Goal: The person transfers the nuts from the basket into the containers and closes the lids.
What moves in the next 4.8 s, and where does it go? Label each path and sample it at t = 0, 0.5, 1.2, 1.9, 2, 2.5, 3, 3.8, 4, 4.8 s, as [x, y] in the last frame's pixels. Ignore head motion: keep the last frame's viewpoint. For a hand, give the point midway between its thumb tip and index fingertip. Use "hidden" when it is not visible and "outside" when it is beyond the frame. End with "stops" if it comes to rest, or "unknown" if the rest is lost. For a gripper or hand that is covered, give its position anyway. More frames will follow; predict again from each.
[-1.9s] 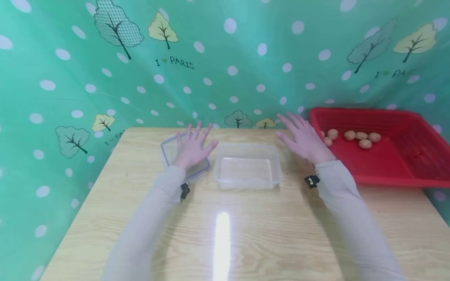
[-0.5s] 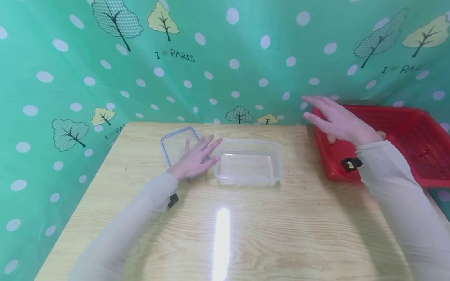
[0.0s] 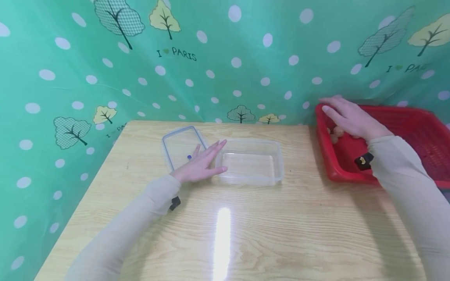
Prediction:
brown walnut: [329, 131] [329, 131] [329, 131] [329, 131] [329, 131] [329, 133] [329, 133] [330, 130] [329, 128] [335, 116]
right hand: [321, 106] [332, 112] [335, 127] [329, 130] [329, 130] [328, 133] [327, 133] [330, 128] [331, 126] [340, 116]

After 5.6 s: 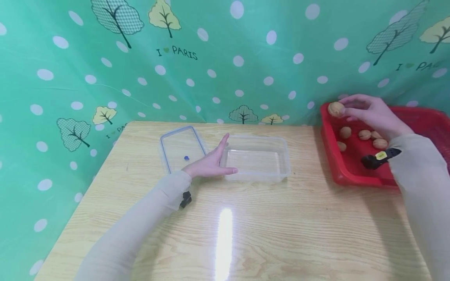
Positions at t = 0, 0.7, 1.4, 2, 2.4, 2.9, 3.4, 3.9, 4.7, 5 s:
brown walnut: [336, 109] [317, 110] [291, 120] [273, 133] [266, 138] [256, 147] [246, 155] [239, 156] [238, 165] hidden
right hand: [341, 107] [320, 108] [292, 117] [274, 131] [267, 136] [256, 145] [245, 154] [236, 156] [233, 168] [232, 168]

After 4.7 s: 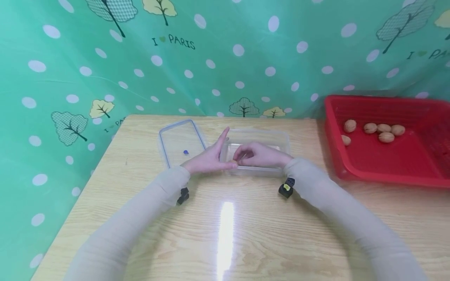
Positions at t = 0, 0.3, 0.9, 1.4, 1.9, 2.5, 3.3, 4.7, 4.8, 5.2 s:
right hand: [233, 163] [232, 164] [233, 161] [236, 158] [243, 155] [254, 148] [276, 134] [308, 112] [311, 111] [319, 107]

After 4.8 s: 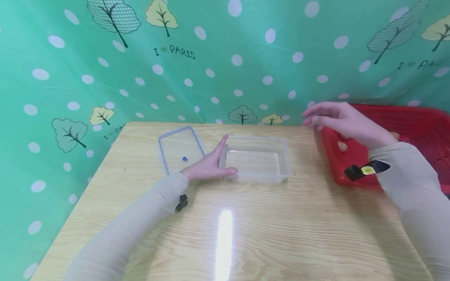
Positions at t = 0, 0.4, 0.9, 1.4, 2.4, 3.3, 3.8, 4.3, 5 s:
brown walnut: [342, 146] [342, 146] [342, 146] [342, 146] [342, 146] [342, 146] [340, 145] [339, 143] [342, 134]
right hand: [307, 118] [315, 114] [326, 115] [334, 119] [344, 135] [344, 143] [340, 146] [339, 143] [346, 135]

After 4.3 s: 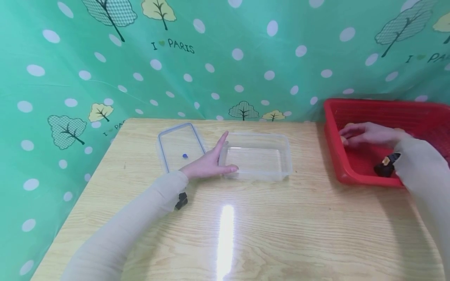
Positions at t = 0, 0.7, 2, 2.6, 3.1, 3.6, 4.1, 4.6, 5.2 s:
brown walnut: [344, 140] [347, 131] [343, 121] [324, 121] [304, 129] [287, 138] [274, 144] [264, 149] [252, 154]
right hand: [343, 140] [350, 132] [346, 121] [326, 119] [304, 127] [287, 135] [273, 142] [262, 148] [250, 153]

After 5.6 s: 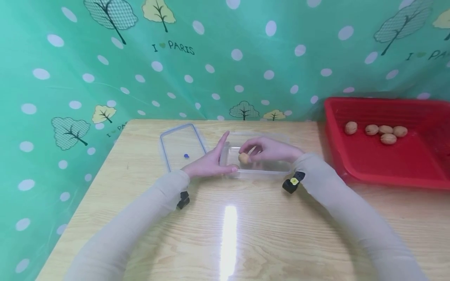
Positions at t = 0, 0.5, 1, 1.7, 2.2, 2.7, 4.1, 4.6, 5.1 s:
brown walnut: [244, 158] [239, 157] [235, 159] [231, 159] stops
right hand: [242, 157] [237, 156] [233, 158] [231, 156] [231, 153] [236, 152] [282, 138] [297, 128] [313, 123]

